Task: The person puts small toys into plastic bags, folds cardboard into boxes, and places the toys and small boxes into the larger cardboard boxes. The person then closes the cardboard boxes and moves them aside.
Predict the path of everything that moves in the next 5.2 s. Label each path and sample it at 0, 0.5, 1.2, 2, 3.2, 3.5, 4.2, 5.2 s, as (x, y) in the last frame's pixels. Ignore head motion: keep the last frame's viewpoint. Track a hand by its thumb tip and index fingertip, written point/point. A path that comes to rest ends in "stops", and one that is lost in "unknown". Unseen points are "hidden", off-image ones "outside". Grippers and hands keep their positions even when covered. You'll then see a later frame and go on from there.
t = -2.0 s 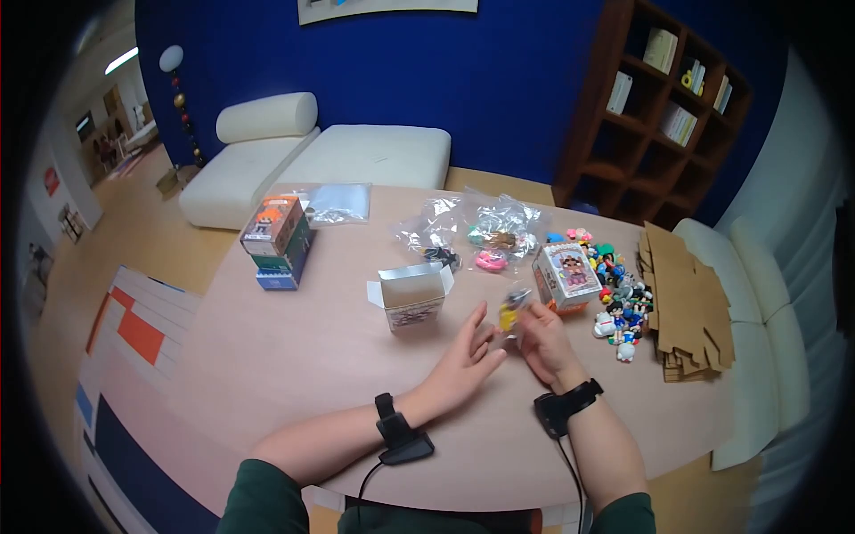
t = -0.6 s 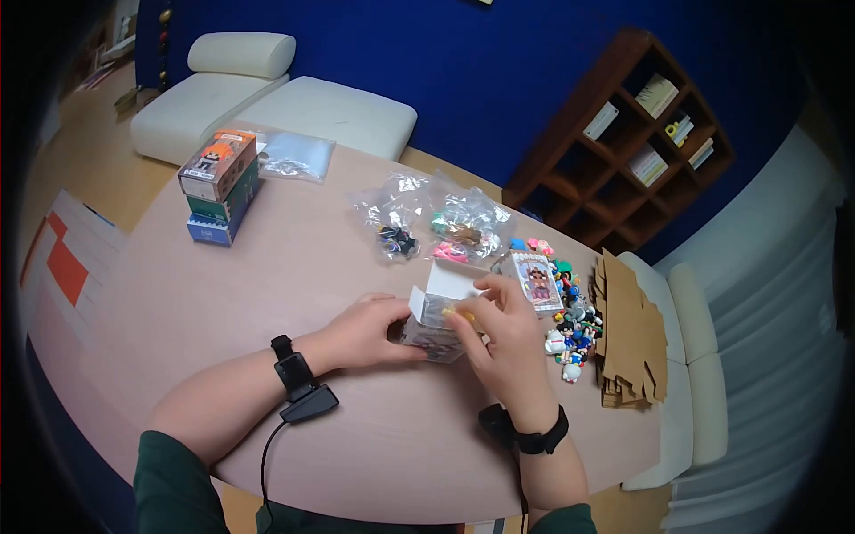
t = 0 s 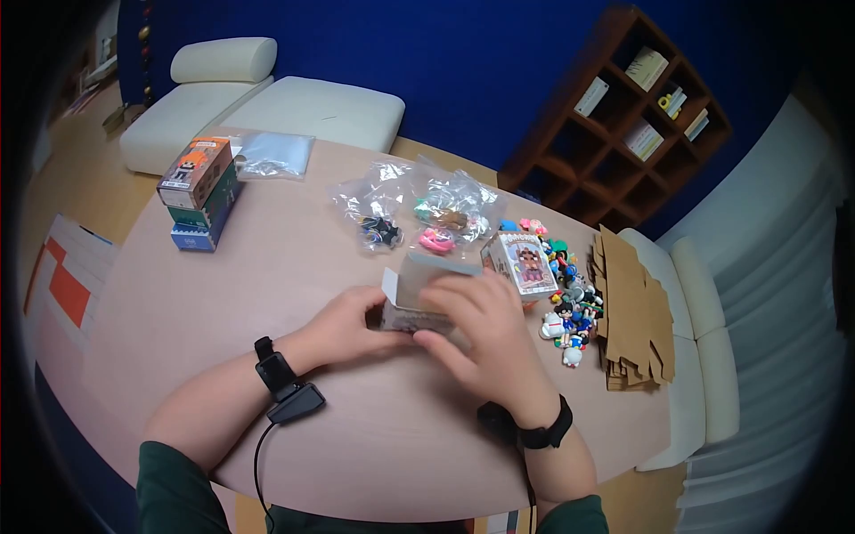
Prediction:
white illustrated toy box: (417, 299) (308, 198) (318, 208) (324, 217) stops
bagged brown toy: (452, 220) (452, 220) (442, 228) (426, 319) (408, 321) (410, 321) (415, 322) (417, 329)
left hand: (408, 338)/(404, 306) (307, 227)/(290, 207) (331, 232)/(268, 185) (414, 318)/(412, 296) (398, 305)/(400, 298) (412, 324)/(412, 291) (390, 300)/(396, 308) (338, 237)/(300, 192)
right hand: (423, 340)/(431, 303) (437, 295)/(437, 280) (437, 233)/(435, 230) (458, 307)/(456, 301) (422, 331)/(419, 315) (436, 318)/(421, 308) (421, 338)/(427, 302) (417, 342)/(411, 312)

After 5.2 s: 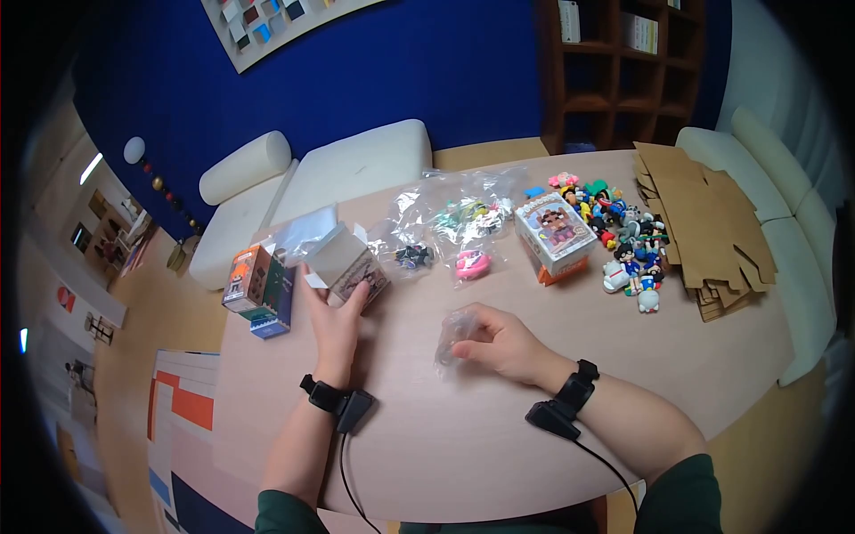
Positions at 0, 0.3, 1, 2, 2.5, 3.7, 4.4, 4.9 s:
white illustrated toy box: (347, 268) (400, 296) (460, 340) (456, 326) (459, 336) (452, 336) (555, 204) (563, 214)
bagged brown toy: (458, 335) (447, 377) (436, 332) hidden hidden hidden hidden hidden
left hand: (363, 283)/(321, 261) (403, 316)/(383, 286) (457, 371)/(449, 333) (447, 354)/(417, 312) (447, 363)/(428, 322) (443, 351)/(427, 315) (413, 313)/(427, 296) (426, 319)/(443, 312)
right hand: (453, 348)/(444, 322) (446, 404)/(431, 372) (471, 347)/(438, 327) (473, 330)/(476, 288) (470, 318)/(465, 289) (456, 342)/(450, 313) (556, 236)/(566, 193) (472, 316)/(475, 288)

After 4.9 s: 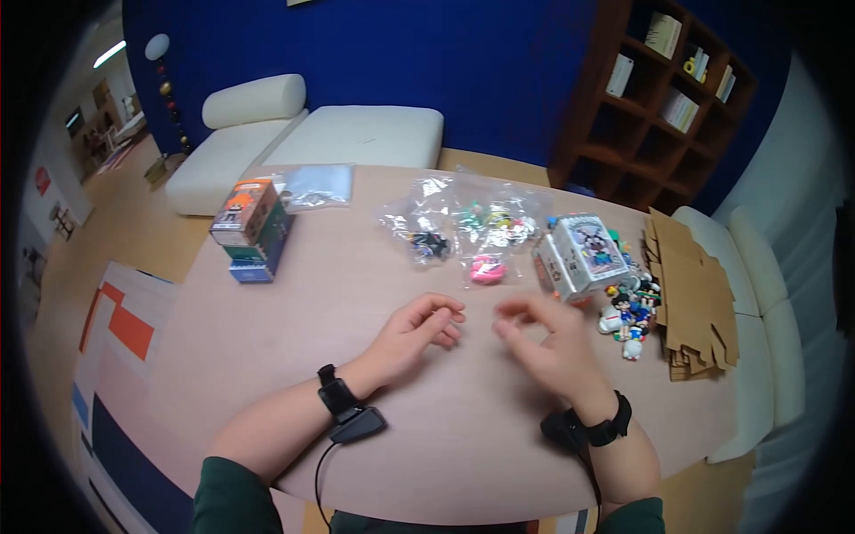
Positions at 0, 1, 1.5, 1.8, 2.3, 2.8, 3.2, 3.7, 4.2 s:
orange and grey toy box: (244, 211) (268, 202) (491, 281) (495, 298) (474, 298) (478, 302) (477, 299) (402, 263) (415, 269)
bagged pink toy: (488, 270) (488, 270) (488, 270) (488, 270) (488, 270) (488, 270) (488, 270) (488, 270) (489, 314)
left hand: (445, 312)/(460, 309) (268, 221)/(250, 178) (479, 338)/(424, 221) (480, 348)/(442, 248) (413, 272)/(418, 270) (445, 319)/(450, 269) (448, 329)/(437, 270) (403, 278)/(369, 239) (412, 284)/(384, 241)
right hand: (509, 322)/(516, 295) (496, 332)/(471, 327) (489, 329)/(486, 287) (487, 340)/(487, 292) (487, 329)/(499, 289) (494, 329)/(502, 288) (502, 327)/(500, 288) (491, 322)/(487, 274) (488, 337)/(482, 309)

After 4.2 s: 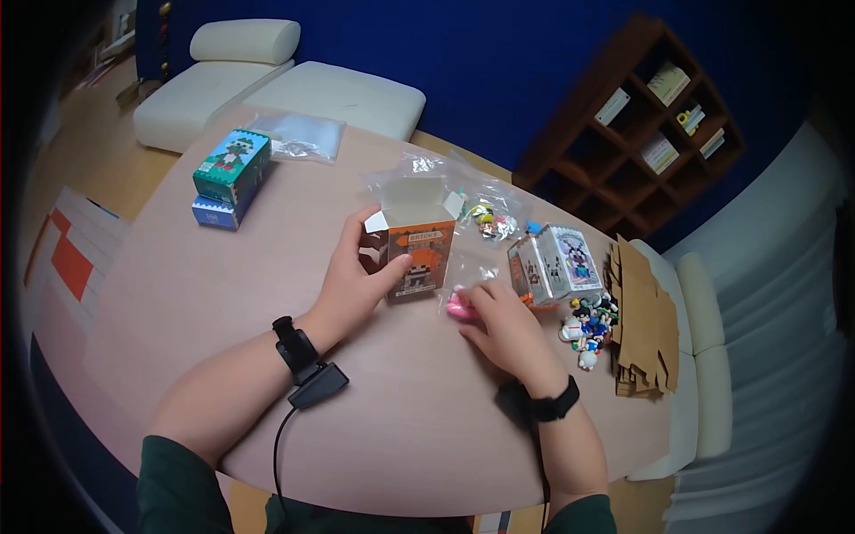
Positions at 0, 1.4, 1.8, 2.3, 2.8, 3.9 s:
orange and grey toy box: (417, 246) (417, 249) (418, 249) (425, 254) (470, 315) (477, 307)
bagged pink toy: (462, 304) (482, 325) (486, 320) (488, 320) (489, 307) hidden
left hand: (404, 261)/(381, 209) (405, 260)/(383, 210) (408, 260)/(387, 213) (414, 269)/(395, 216) (440, 344)/(457, 292) (448, 343)/(462, 291)
right hand: (467, 327)/(466, 299) (486, 325)/(492, 323) (503, 303)/(509, 307) (490, 333)/(495, 316) (500, 324)/(510, 305) (465, 356)/(474, 340)

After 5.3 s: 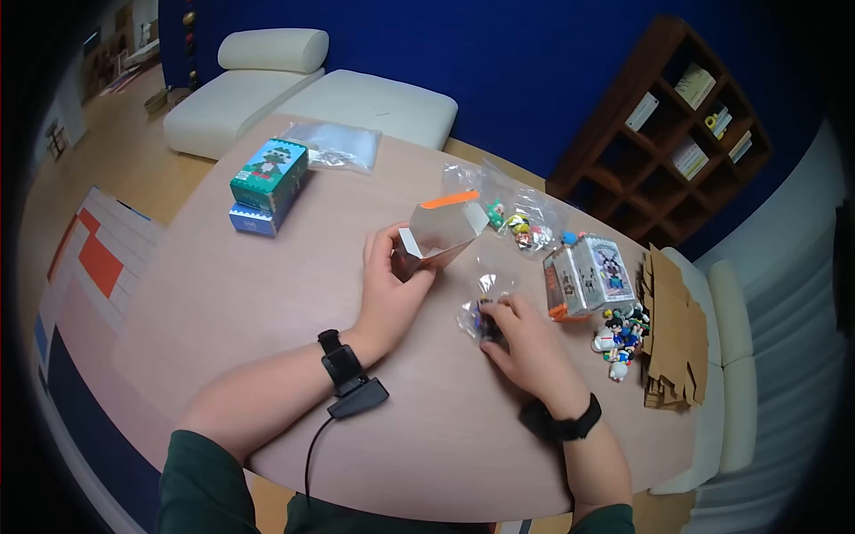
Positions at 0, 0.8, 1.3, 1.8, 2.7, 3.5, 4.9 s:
orange and grey toy box: (441, 234) (460, 260) (462, 261) (461, 258) (459, 258) hidden (505, 321)
bagged dark toy: (484, 316) (531, 342) (537, 360) (530, 355) (528, 337) (527, 347) (570, 328)
left hand: (429, 269)/(413, 232) (451, 284)/(444, 246) stops
right hand: (486, 346)/(488, 314) (507, 373)/(501, 343) (520, 381)/(520, 361) (516, 345)/(526, 329) (507, 341)/(518, 330) (512, 358)/(524, 341) (552, 339)/(556, 314)

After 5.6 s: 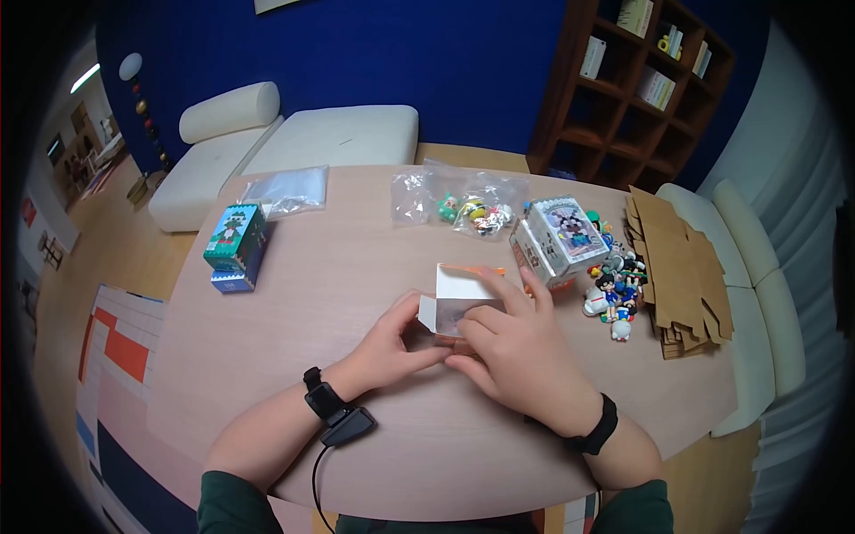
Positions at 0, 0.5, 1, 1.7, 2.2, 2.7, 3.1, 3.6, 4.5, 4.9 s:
orange and grey toy box: (461, 308) (464, 312) (468, 316) (462, 323) (447, 324) (448, 317) (587, 205) (567, 222) (573, 217) (573, 217)
left hand: (447, 352)/(447, 312) (439, 341)/(424, 283) (443, 351)/(445, 310) (440, 346)/(439, 303) (433, 324)/(419, 278) (438, 329)/(415, 287) (428, 313)/(426, 275) (431, 312)/(438, 288) (440, 325)/(448, 310) (436, 284)/(442, 266)
right hand: (462, 360)/(472, 337) (495, 320)/(506, 293) (503, 289)/(517, 237) (484, 326)/(492, 317) (475, 328)/(481, 282) (453, 360)/(470, 285) (575, 256)/(601, 197) (565, 272)/(585, 210) (488, 362)/(491, 324) (485, 374)/(493, 333)

